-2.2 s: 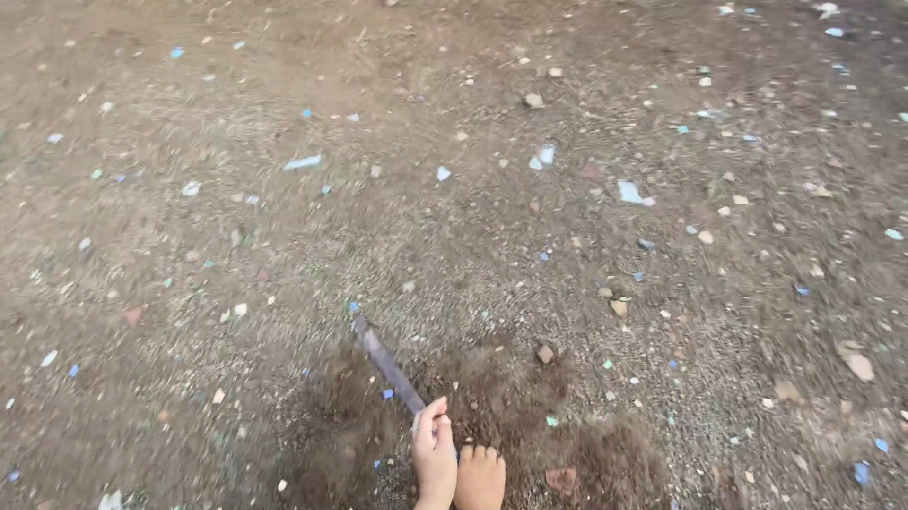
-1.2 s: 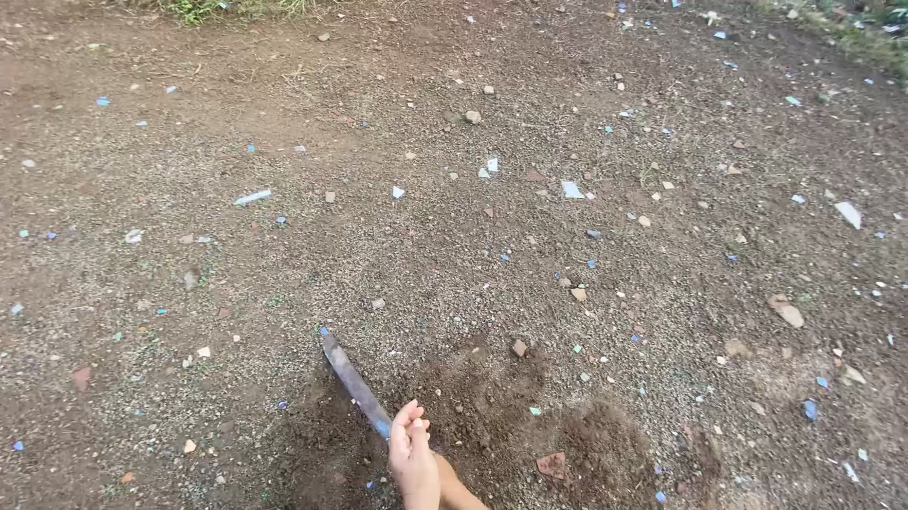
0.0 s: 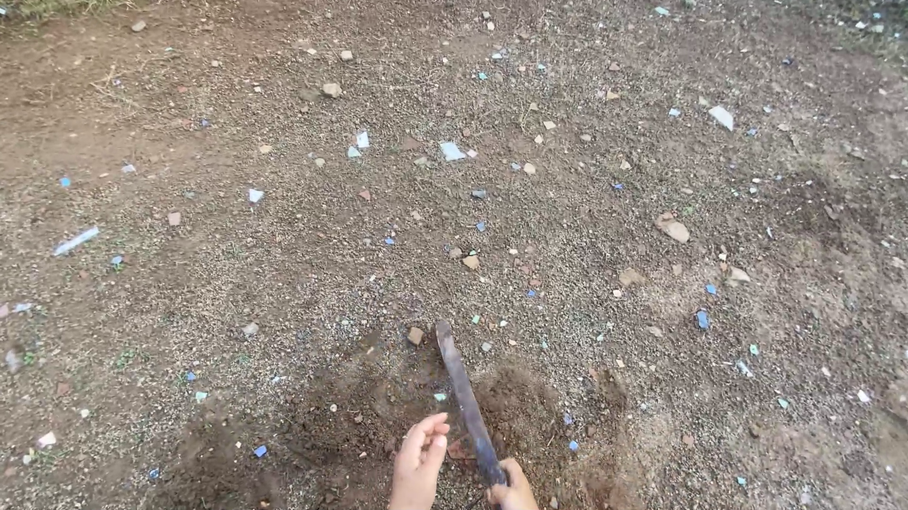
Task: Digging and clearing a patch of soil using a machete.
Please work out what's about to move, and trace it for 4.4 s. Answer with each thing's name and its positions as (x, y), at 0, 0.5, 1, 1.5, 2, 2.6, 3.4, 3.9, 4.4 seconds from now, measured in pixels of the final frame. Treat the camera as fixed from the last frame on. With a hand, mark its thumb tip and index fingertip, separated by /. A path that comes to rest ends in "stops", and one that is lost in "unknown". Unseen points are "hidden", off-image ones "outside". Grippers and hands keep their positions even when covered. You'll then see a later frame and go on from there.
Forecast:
machete: (471, 414) (498, 409) (607, 403) (602, 407) (593, 400) (597, 396) (605, 396) (611, 397) (596, 403)
left hand: (439, 437)/(440, 415) (493, 430)/(495, 408) (551, 408)/(552, 388) (566, 397)/(567, 381) (556, 399)/(556, 377) (564, 389)/(559, 364) stops
right hand: (488, 483)/(489, 463) (516, 452)/(516, 457) (601, 440)/(597, 452) (602, 430)/(602, 441) (603, 427)/(606, 440) (600, 425)/(600, 442) (608, 420)/(607, 435) (602, 422)/(600, 440) (598, 422)/(602, 437)

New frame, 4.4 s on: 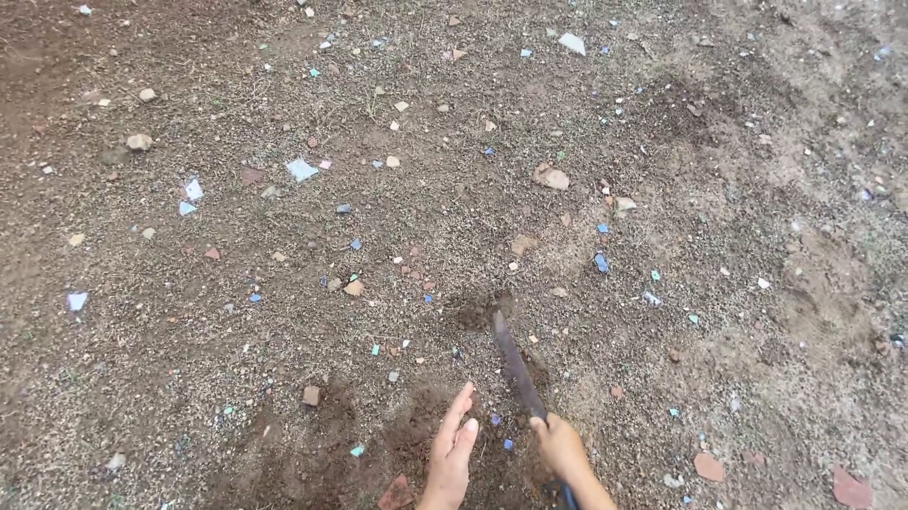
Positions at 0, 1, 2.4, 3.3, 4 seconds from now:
machete: (528, 394) (520, 401) (517, 390) (508, 398) (507, 416)
left hand: (474, 418)/(466, 384) (469, 417)/(459, 384) (460, 417)/(449, 384) (450, 415)/(437, 381) (454, 420)/(440, 385)
right hand: (534, 414)/(542, 428) (526, 420)/(533, 432) (511, 406)/(517, 421) (508, 428)/(508, 441) (514, 447)/(520, 457)

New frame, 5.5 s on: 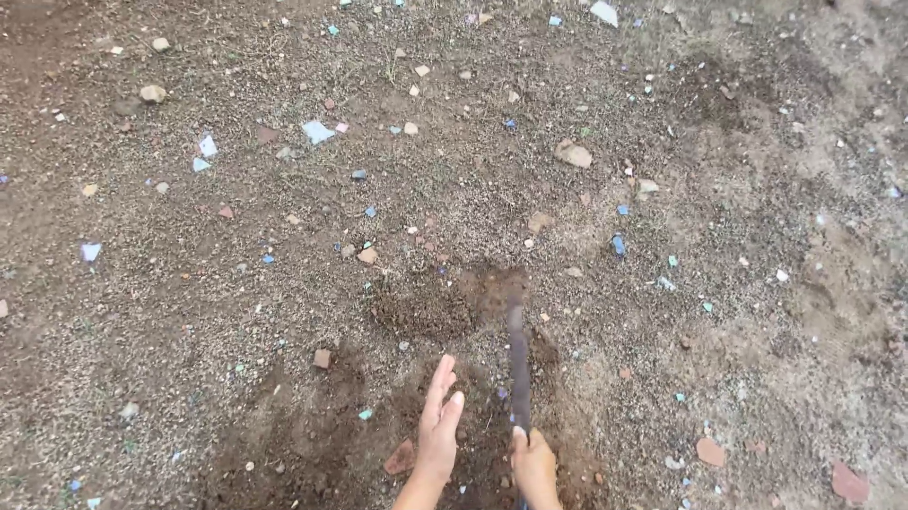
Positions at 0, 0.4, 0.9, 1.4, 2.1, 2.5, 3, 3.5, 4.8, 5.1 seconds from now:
machete: (521, 397) (504, 401) (525, 390) (482, 423) (458, 396) (491, 359) (508, 325) (483, 336) (450, 271) (450, 271)
left hand: (460, 396)/(446, 360) (453, 400)/(438, 364) (453, 398)/(437, 364) (450, 400)/(435, 364) (426, 393)/(407, 360) (430, 390)/(410, 357) (432, 386)/(410, 354) (420, 369)/(397, 339) (329, 272)/(336, 265) (323, 289)/(330, 283)
right hand: (514, 430)/(512, 445) (505, 430)/(511, 443) (515, 429)/(516, 443) (484, 446)/(488, 450) (479, 419)/(495, 423) (510, 382)/(524, 393) (524, 357)/(532, 364) (501, 363)/(507, 367) (397, 285)/(399, 280) (389, 267)/(395, 256)

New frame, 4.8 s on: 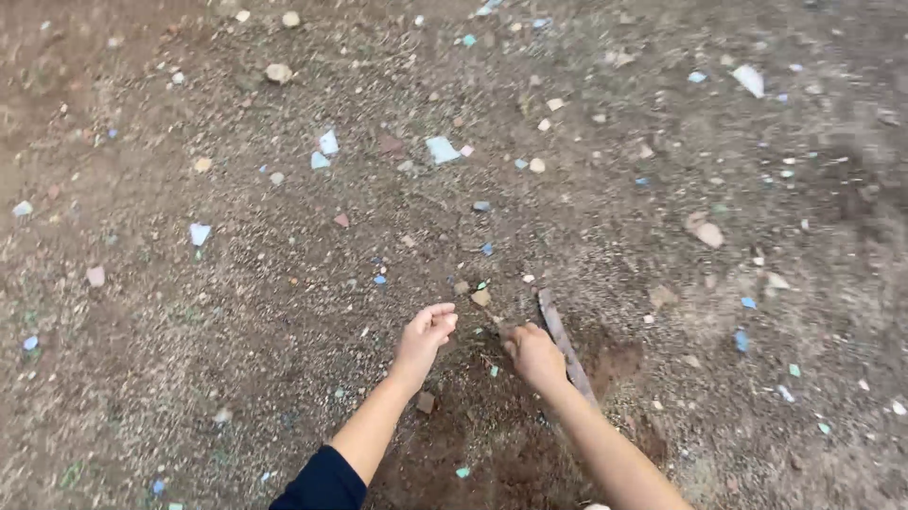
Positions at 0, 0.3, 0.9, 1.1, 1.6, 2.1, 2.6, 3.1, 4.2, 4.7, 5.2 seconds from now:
left hand: (451, 319)/(454, 308) (446, 339)/(448, 329) (494, 336)/(496, 329) (488, 334)/(491, 328) (477, 340)/(484, 333) (474, 339)/(483, 334) (461, 325)/(475, 332) (449, 326)/(471, 333) (431, 327)/(449, 329) (422, 327)/(439, 328) (424, 329)/(440, 330)
right hand: (513, 341)/(514, 335) (504, 317)/(511, 306) (533, 296)/(536, 288) (542, 289)/(540, 297) (532, 299)/(530, 292) (537, 305)/(532, 305) (496, 307)/(495, 307) (503, 297)/(499, 282) (498, 277)/(491, 269) (468, 332)/(470, 335) (455, 410)/(445, 407)

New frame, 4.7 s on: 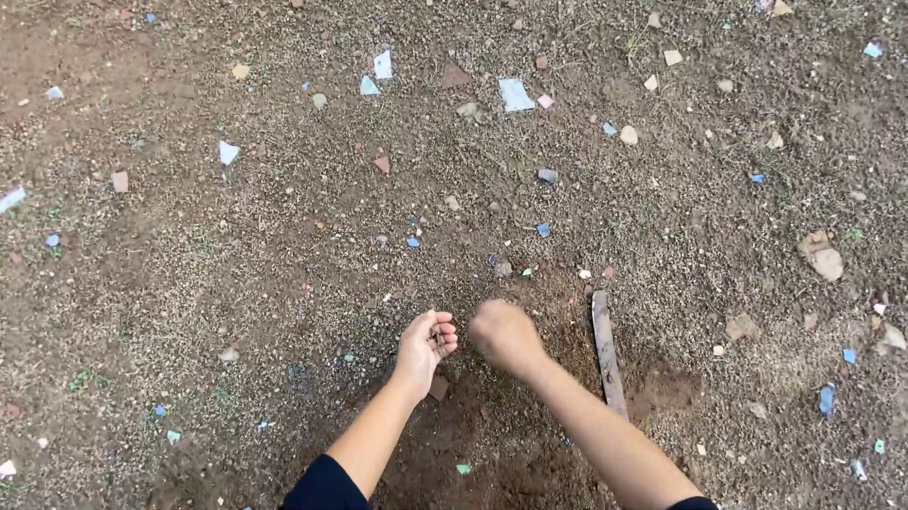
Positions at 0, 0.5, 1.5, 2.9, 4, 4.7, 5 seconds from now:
machete: (611, 378) (611, 378) (611, 378) (611, 378) (611, 378) (611, 378) (622, 443)
gray-blue tile fragment: (546, 174) (546, 174) (546, 174) (544, 221) hidden hidden hidden
left hand: (429, 315)/(448, 319) (430, 319)/(448, 323) (460, 325)/(476, 332) (497, 312)/(487, 299) (481, 327)/(481, 320) (502, 369)/(507, 374) (538, 386)/(542, 391)
right hand: (479, 330)/(480, 335) (447, 409)/(438, 402) (517, 295)/(514, 278) (546, 251)/(540, 229) (545, 300)/(539, 292) (624, 496)/(648, 476) outside

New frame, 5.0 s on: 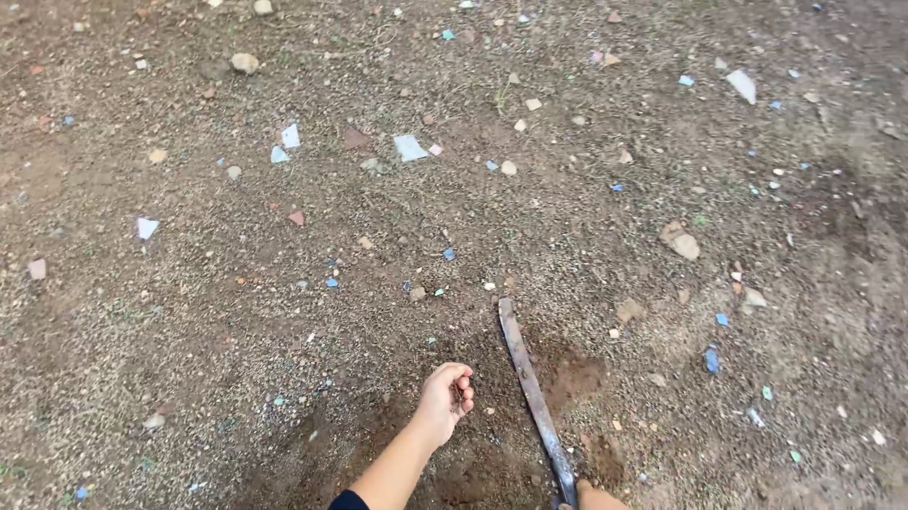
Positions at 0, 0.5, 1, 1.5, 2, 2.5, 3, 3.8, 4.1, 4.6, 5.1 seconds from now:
machete: (536, 401) (543, 397) (551, 396) (532, 356) (532, 356) (532, 356) (532, 356) (532, 356) (532, 356) (524, 368) (531, 360)
bright blue tile fragment: (711, 360) (711, 360) (711, 360) (711, 360) (696, 332) (656, 325) (614, 329) (562, 236) hidden hidden hidden
left hand: (461, 368)/(466, 373) (466, 379)/(471, 383) (480, 385)/(482, 391) (548, 395)/(553, 402) (580, 379)/(588, 387) (573, 358)/(580, 364) (540, 338)/(549, 342) (445, 325)/(452, 327) (454, 339)/(462, 342) (488, 360)/(497, 364) (491, 355)/(499, 359)
right hand: (561, 505)/(581, 490) (554, 485)/(553, 475) (546, 466)/(549, 463) (631, 370)/(630, 365) (687, 338)/(706, 333) (657, 328)/(674, 316) (617, 343)/(616, 312) (619, 239)/(584, 232) (526, 369)/(533, 369) (533, 467)/(554, 461) (543, 422)/(528, 418)

